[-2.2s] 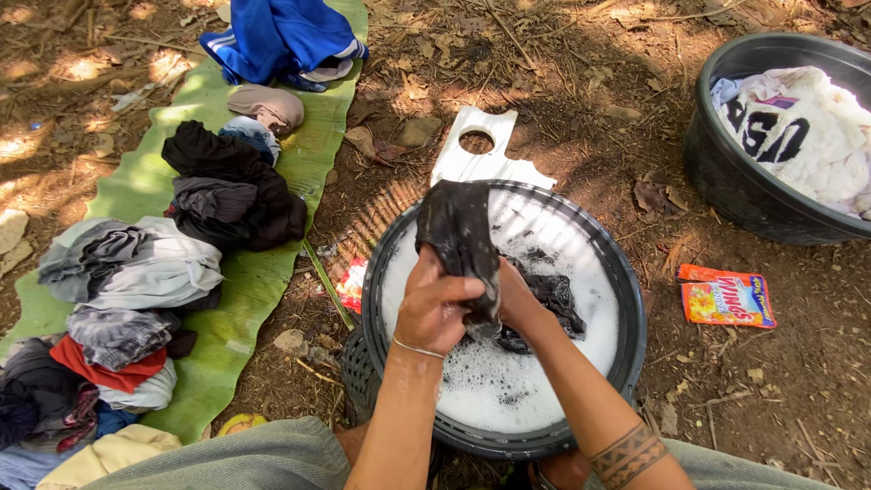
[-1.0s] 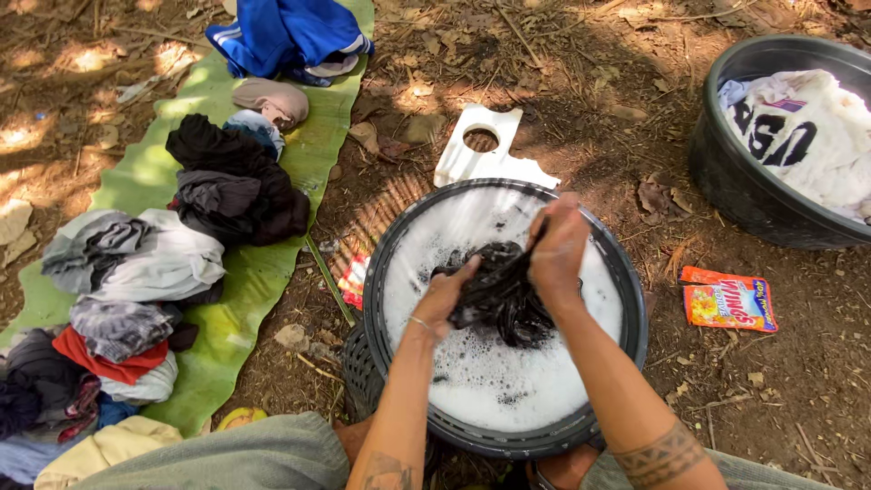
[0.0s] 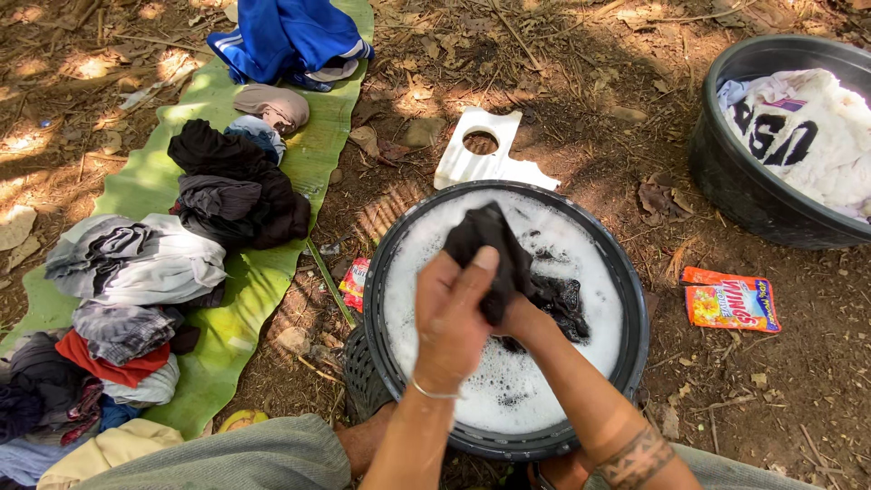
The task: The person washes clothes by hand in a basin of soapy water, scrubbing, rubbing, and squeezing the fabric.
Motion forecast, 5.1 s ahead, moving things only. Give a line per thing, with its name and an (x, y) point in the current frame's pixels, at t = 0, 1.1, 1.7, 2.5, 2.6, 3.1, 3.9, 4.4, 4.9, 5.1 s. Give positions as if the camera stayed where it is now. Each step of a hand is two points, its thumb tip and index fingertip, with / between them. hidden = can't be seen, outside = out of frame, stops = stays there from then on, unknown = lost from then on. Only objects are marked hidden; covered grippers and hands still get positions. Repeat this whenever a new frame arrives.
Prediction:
black garment with green lettering: (504, 272) (504, 295) (493, 279) (494, 294) (493, 298) (490, 301) (503, 299) (490, 281) (487, 268) (476, 288)
left hand: (488, 252)/(503, 247) (478, 281)/(476, 277) (484, 270)/(502, 278) (487, 286)/(474, 265) (483, 286)/(484, 280) (484, 293)/(486, 291) (471, 280)/(478, 298) (441, 256)/(458, 260) (472, 248)/(491, 225) (385, 227)/(398, 229)
right hand: (471, 292)/(466, 292) (435, 346)/(441, 340) (527, 202)/(527, 221) (501, 270)/(492, 259) (504, 269)/(495, 257) (492, 256)/(499, 272) (453, 290)/(467, 306) (554, 215)/(559, 246) (486, 301)/(483, 266) (527, 313)/(519, 281)

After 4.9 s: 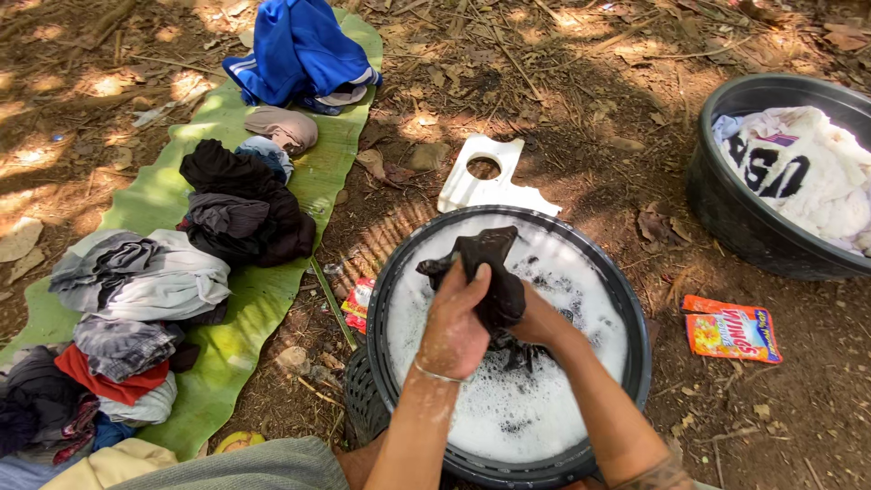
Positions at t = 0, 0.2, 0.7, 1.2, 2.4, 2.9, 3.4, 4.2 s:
black garment with green lettering: (493, 283) (482, 303) (516, 314) (492, 307) (481, 268) (478, 289) (483, 305) (499, 295)
left hand: (481, 263)/(499, 240) (394, 241)/(405, 243) (457, 297)/(490, 308) (437, 258)/(438, 252) (429, 256)/(357, 183) (472, 304)/(460, 290) (472, 326)/(465, 317) (410, 308)/(393, 295)
right hand: (490, 316)/(487, 281) (532, 329)/(524, 296) (433, 378)/(448, 366) (509, 278)/(517, 284) (611, 225)/(607, 190) (494, 313)/(518, 302) (495, 334)/(498, 328) (572, 225)/(569, 220)

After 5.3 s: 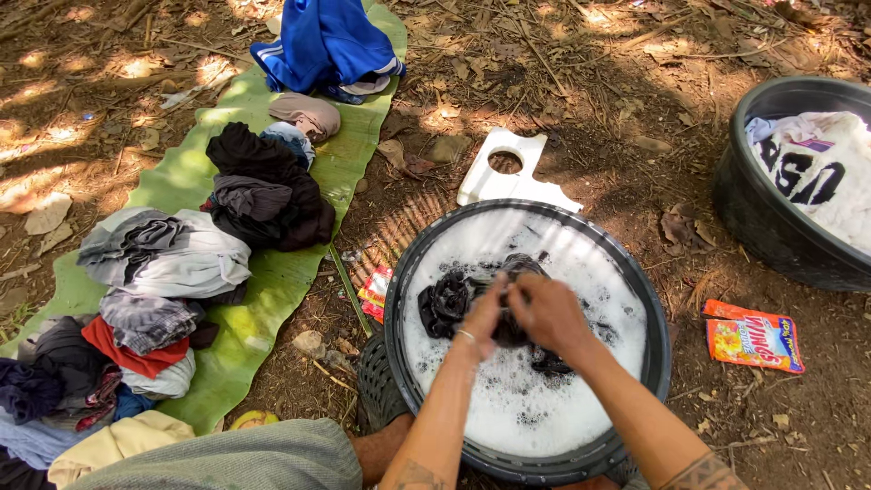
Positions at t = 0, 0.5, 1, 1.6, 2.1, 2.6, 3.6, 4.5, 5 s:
black garment with green lettering: (490, 302) (528, 302) (544, 295) (531, 312) (543, 343) (521, 326) (533, 327) (512, 298) (526, 311)
left hand: (503, 287)/(517, 298) (523, 280)/(518, 288) (505, 275)/(537, 286) (481, 270)/(505, 285) (534, 331)/(529, 320) (445, 280)/(458, 283) (497, 325)/(480, 306) (453, 207)/(460, 210) (388, 248)/(393, 256)
right hand: (509, 290)/(511, 293) (548, 275)/(560, 295) (483, 321)/(482, 308) (567, 277)/(569, 291) (551, 327)/(543, 293) (569, 302)/(571, 295) (591, 220)/(590, 237) (513, 293)/(517, 292) (622, 258)/(620, 278)

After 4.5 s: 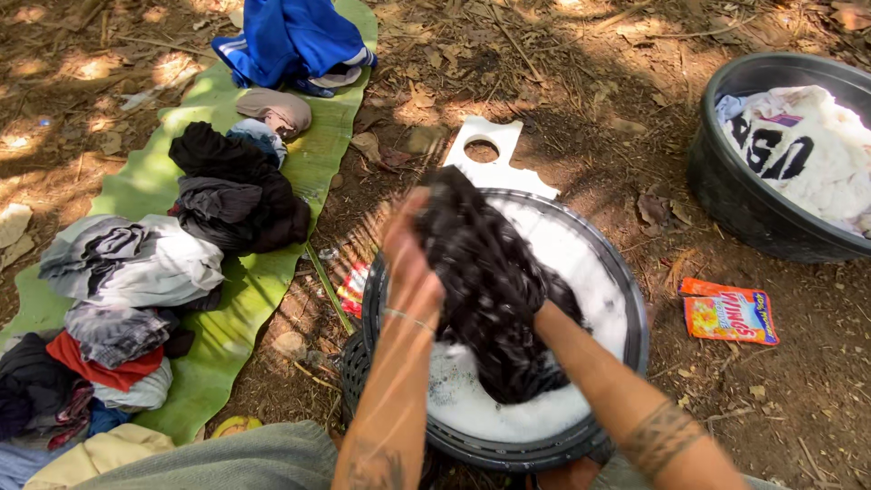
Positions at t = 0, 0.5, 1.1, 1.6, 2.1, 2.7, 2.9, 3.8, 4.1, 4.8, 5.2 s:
black garment with green lettering: (490, 286) (503, 298) (524, 291) (487, 310) (462, 304) (484, 307) (480, 312) (488, 314) (481, 308) (461, 295) (470, 307)
left hand: (423, 198)/(430, 201) (365, 243)/(371, 251) (505, 161)/(533, 171) (446, 223)/(464, 226) (400, 260)/(418, 258) (500, 285)/(517, 287) (486, 278)/(501, 278) (462, 287)/(478, 281) (494, 292)/(501, 290) (494, 283)/(506, 281) (507, 294)/(520, 296)
right hand: (492, 280)/(497, 280) (589, 240)/(590, 260) (596, 258)/(574, 237) (535, 192)/(544, 198) (553, 329)/(563, 320) (570, 294)/(581, 281) (567, 294)/(578, 283) (565, 299)/(573, 295) (568, 293)/(575, 289) (491, 262)/(487, 258) (498, 264)/(488, 263)

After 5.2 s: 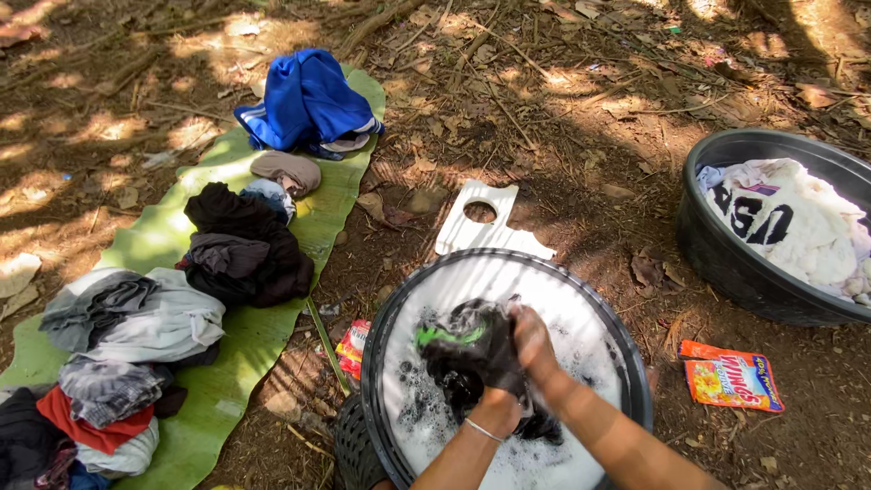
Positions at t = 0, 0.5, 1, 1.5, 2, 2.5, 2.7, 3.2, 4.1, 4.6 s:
black garment with green lettering: (474, 354) (499, 351) (489, 359) (490, 350) (482, 343) (490, 369) (483, 364) (482, 353) (501, 360) (490, 363)
pink soap bar: hidden (547, 325) (532, 335) (534, 331) (536, 327) (538, 323) (528, 329) hidden hidden hidden
left hand: (511, 341)/(524, 343) (491, 334)/(507, 337) (508, 364)/(518, 360) (493, 334)/(508, 328) (503, 333)/(523, 325) (501, 369)/(516, 369) (503, 360)/(517, 358) (513, 336)/(525, 330) (523, 365)/(530, 363) (522, 370)/(530, 348)
right hand: (501, 310)/(492, 309) (543, 311)/(536, 310) (545, 312)/(526, 316) (483, 374)/(510, 315) (521, 335)/(525, 311) (556, 313)/(545, 306) (548, 308)/(521, 298) (533, 302)/(504, 314) (565, 300)/(547, 301) (529, 332)/(516, 324)

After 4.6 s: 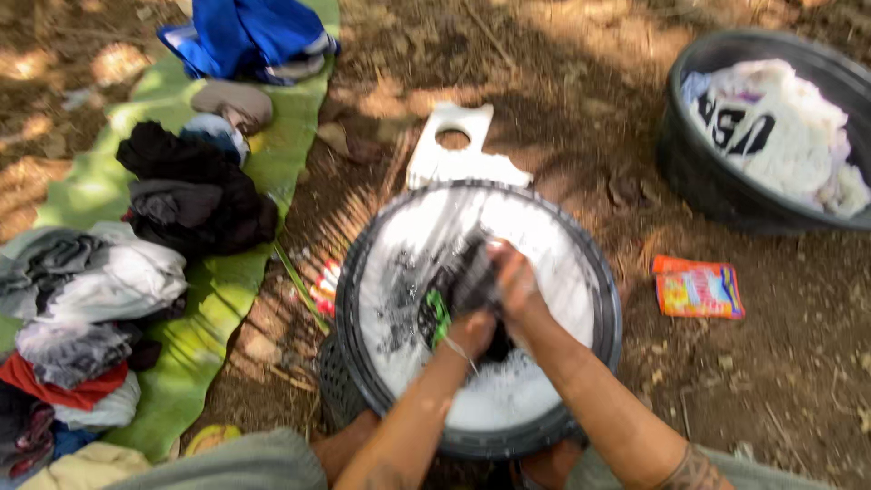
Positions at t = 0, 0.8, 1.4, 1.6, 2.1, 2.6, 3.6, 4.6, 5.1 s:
black garment with green lettering: (465, 293) (469, 279) (457, 263) (473, 262) (473, 256) (449, 250) (472, 267) (476, 238) (484, 266)
left hand: (496, 296)/(504, 275) (501, 280)/(504, 265) (493, 231)/(498, 220) (513, 223)/(522, 216) (519, 262)/(523, 234) (482, 242)/(492, 240) (460, 263)/(477, 260) (470, 246)/(487, 237) (508, 265)/(521, 256)
right hand: (501, 261)/(488, 254) (501, 226)/(485, 232) (502, 227)/(481, 228) (510, 198)/(494, 203) (522, 207)/(506, 211) (534, 214)/(525, 219) (569, 244)/(549, 237) (575, 238)/(560, 227) (528, 255)/(528, 245)

